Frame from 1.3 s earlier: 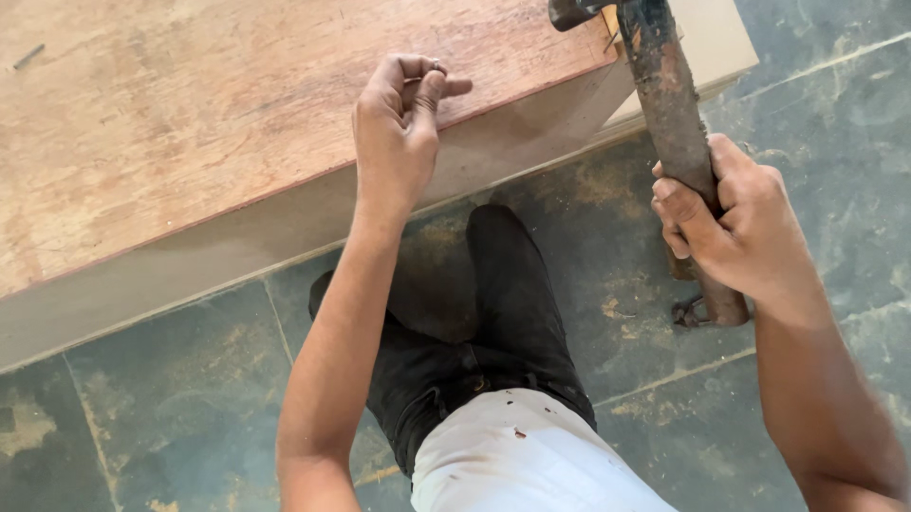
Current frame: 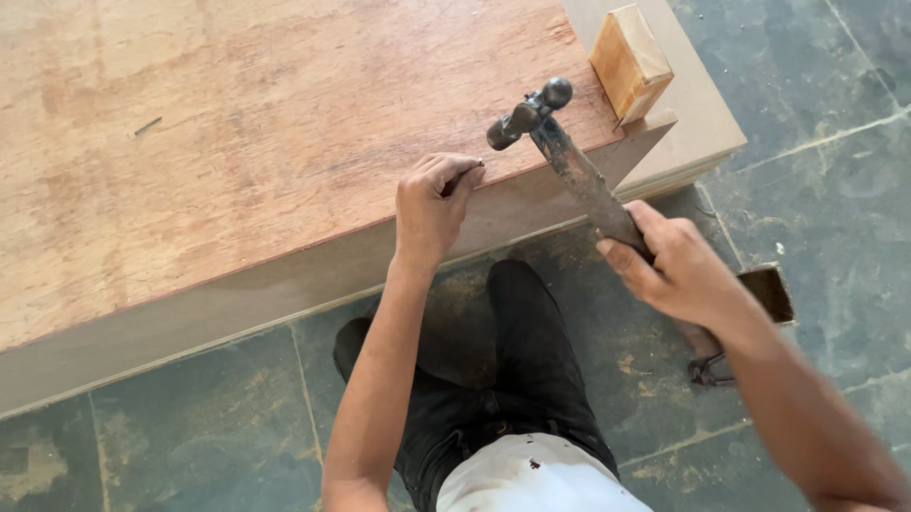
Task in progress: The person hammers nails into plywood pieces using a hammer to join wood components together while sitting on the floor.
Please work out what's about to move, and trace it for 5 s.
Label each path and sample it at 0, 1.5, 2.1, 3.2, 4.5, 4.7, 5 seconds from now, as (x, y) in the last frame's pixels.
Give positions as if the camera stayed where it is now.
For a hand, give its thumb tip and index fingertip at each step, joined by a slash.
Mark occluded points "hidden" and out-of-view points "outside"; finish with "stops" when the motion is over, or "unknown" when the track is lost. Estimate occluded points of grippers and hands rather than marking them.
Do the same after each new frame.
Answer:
ball-peen hammer: (587, 185) (643, 220) (619, 247) (782, 162) (762, 162) (742, 177) (765, 201)
left hand: (481, 171)/(477, 165) (601, 154)/(603, 81) (607, 139)/(603, 84) (622, 134)/(601, 87) (594, 138)/(604, 98) (587, 143)/(602, 101) (583, 150)/(577, 106)
right hand: (607, 247)/(618, 244) (604, 240)/(601, 238) (580, 225)/(579, 222) (772, 205)/(793, 160) (757, 200)/(752, 160) (722, 215)/(724, 162) (715, 216)/(714, 172)

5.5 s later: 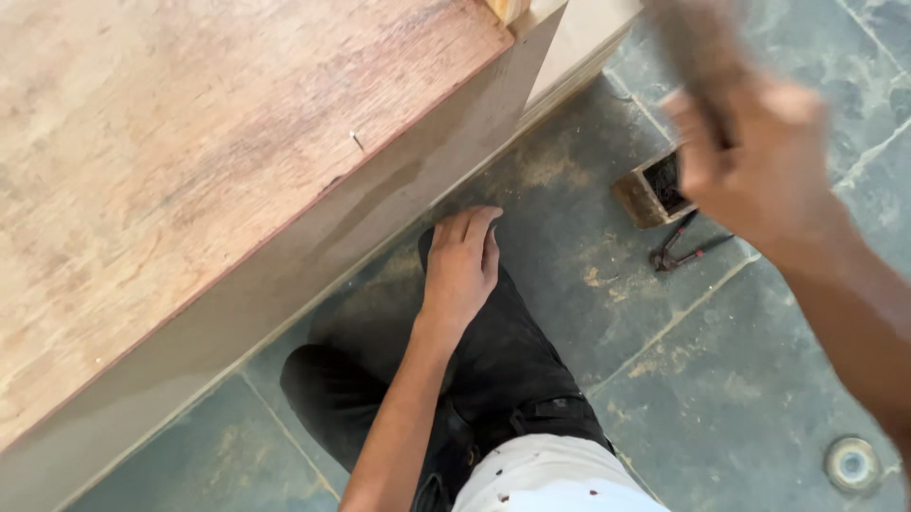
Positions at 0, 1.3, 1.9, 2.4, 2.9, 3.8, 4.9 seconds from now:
ball-peen hammer: (693, 50) (588, 66) (702, 77) (591, 94) (582, 123) (473, 88) (448, 143)
left hand: (488, 235)/(494, 213) (476, 248)/(478, 227) (475, 246)/(476, 227) (507, 81)/(488, 41) (430, 120)/(422, 48) (366, 154)/(293, 101) (360, 199)/(325, 147)
right hand: (682, 99)/(681, 30) (605, 146)/(637, 74) (629, 150)/(683, 84) (587, 169)/(629, 105) (571, 188)/(605, 131) (547, 166)/(567, 136) (530, 200)/(542, 163)

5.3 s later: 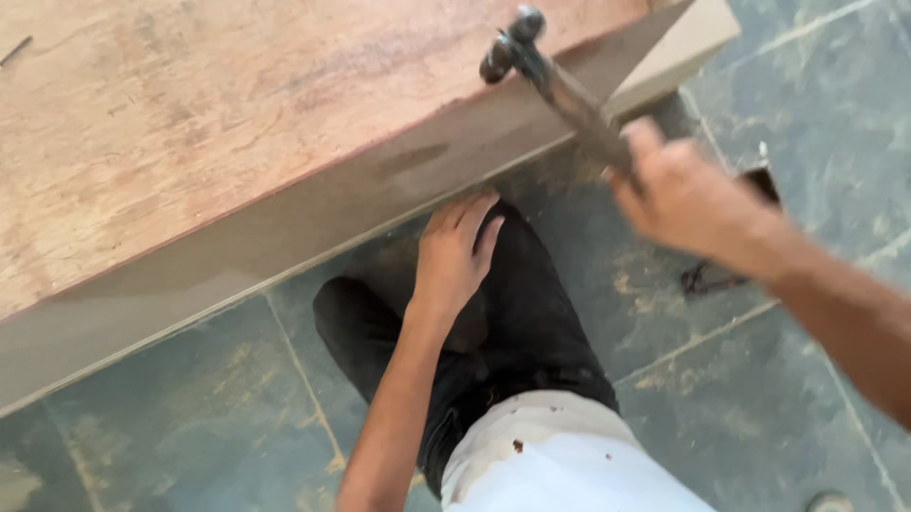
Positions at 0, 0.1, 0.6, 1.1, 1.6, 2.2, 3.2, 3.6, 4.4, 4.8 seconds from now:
ball-peen hammer: (572, 102) (619, 70) (668, 64) (549, 109) (644, 168) (662, 173) (288, 27) outside (58, 306) outside
left hand: (494, 226)/(488, 201) (501, 221)/(494, 196) (508, 226)/(504, 202) (505, 227)/(502, 204) (515, 81)/(486, 6) (523, 76)/outside (147, 245)/(37, 200) (103, 238)/outside outside outside
right hand: (625, 161)/(647, 138) (635, 147)/(656, 117) (628, 156)/(643, 141) (594, 180)/(610, 157) (636, 221)/(647, 218) (651, 219)/(657, 216) (208, 53)/(214, 37) (200, 43)/(204, 26) outside outside

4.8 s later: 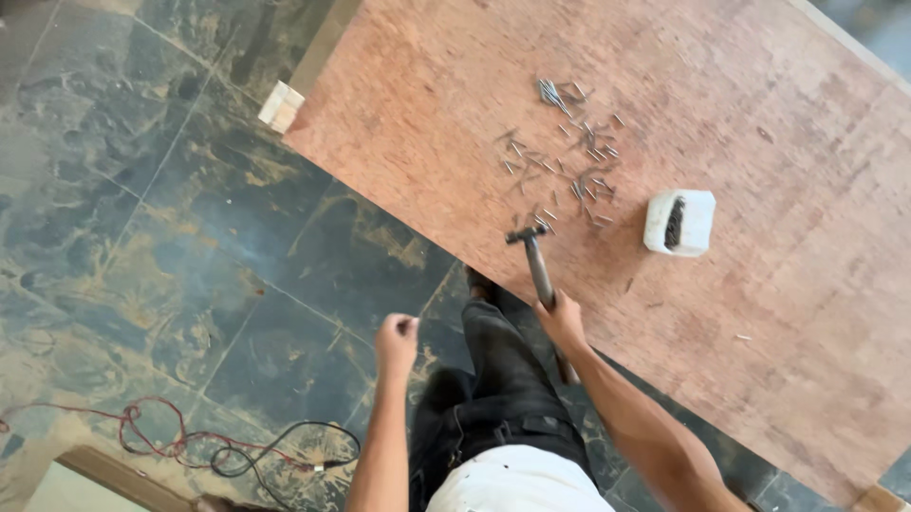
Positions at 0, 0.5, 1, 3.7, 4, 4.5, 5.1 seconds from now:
ball-peen hammer: (541, 280) (414, 131) (388, 78) (390, 64) stops
left hand: (416, 318)/(410, 320) (134, 231)/(155, 262) outside outside outside outside (541, 48)/(546, 67)
right hand: (534, 300)/(547, 302) (378, 112)/(394, 119) outside outside outside outside outside

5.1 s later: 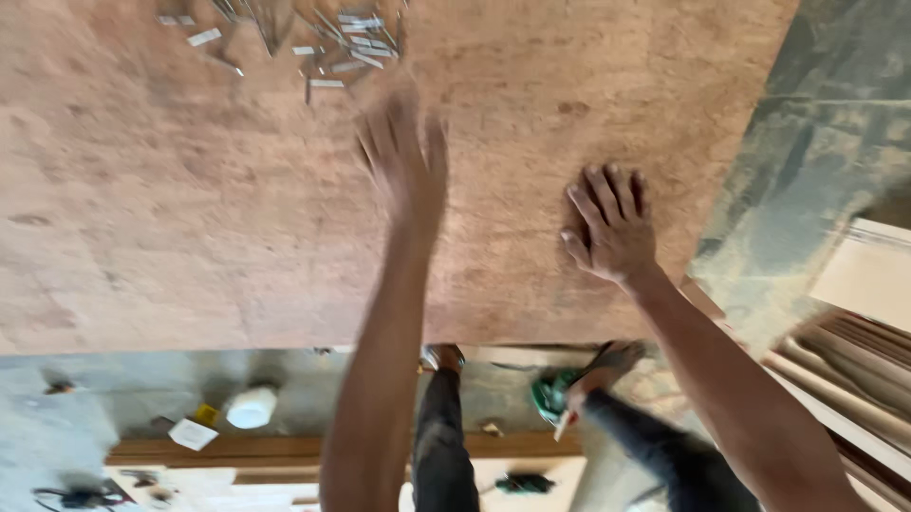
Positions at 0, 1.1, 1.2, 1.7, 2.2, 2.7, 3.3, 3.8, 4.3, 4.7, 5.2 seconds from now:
ball-peen hammer: outside outside outside outside (659, 217) (638, 438) (696, 352) (702, 328) (693, 330) (686, 332) (642, 390)
small steel nail: hidden (692, 161) (703, 160) (718, 232) (740, 342) hidden hidden hidden hidden hidden hidden
left hand: (433, 119)/(403, 95) (661, 160)/(663, 153) (670, 158)/(672, 151) (722, 1)/outside (704, 312)/(687, 294) (639, 394)/(634, 389) (602, 354)/(606, 351) (600, 351)/(603, 348) (601, 352)/(603, 349) (600, 351)/(600, 345) (591, 347)/(607, 362)
right hand: (565, 231)/(573, 188) (633, 197)/(664, 165) (640, 197)/(670, 171) (613, 212)/(662, 202) (606, 345)/(692, 354) (630, 447)/(643, 451) (693, 378)/(703, 369) (689, 357)/(698, 342) (706, 347)/(694, 342) (681, 355)/(683, 332) (672, 383)/(677, 381)

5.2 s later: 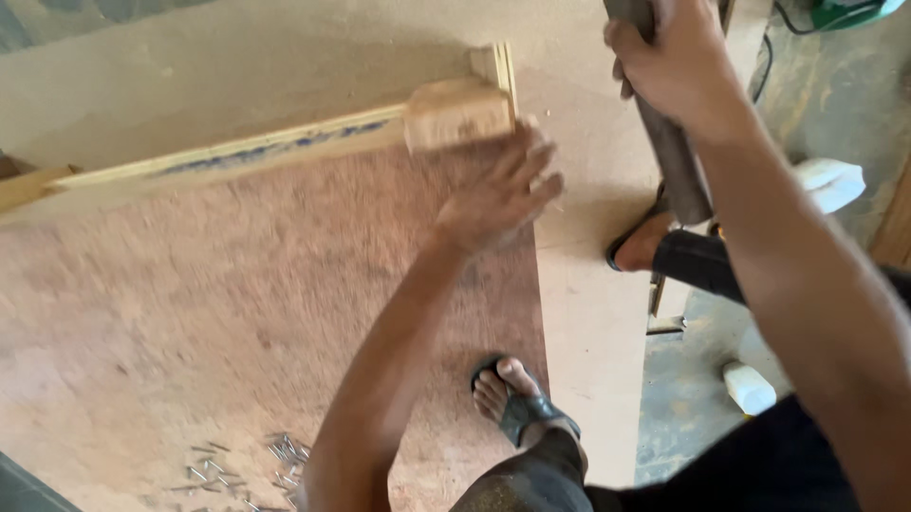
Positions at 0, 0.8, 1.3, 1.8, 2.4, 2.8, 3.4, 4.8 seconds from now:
ball-peen hammer: (648, 64) (664, 249) (701, 286) (648, 235) (646, 249) (682, 232) (617, 253) (606, 267)
left hand: (538, 207)/(566, 175) (499, 134)/(496, 120) (497, 130)/(490, 117) (503, 132)/(496, 121) (507, 136)/(498, 125) (517, 168)/(500, 139) (548, 223)/(521, 175) (482, 231)/(488, 211)
right hand: (615, 29)/(621, 4) (647, 260)/(667, 200) (671, 288)/(713, 208) (659, 282)/(684, 255) (631, 278)/(663, 259) (667, 285)/(689, 263) (632, 287)/(657, 263) (609, 291)/(633, 271)

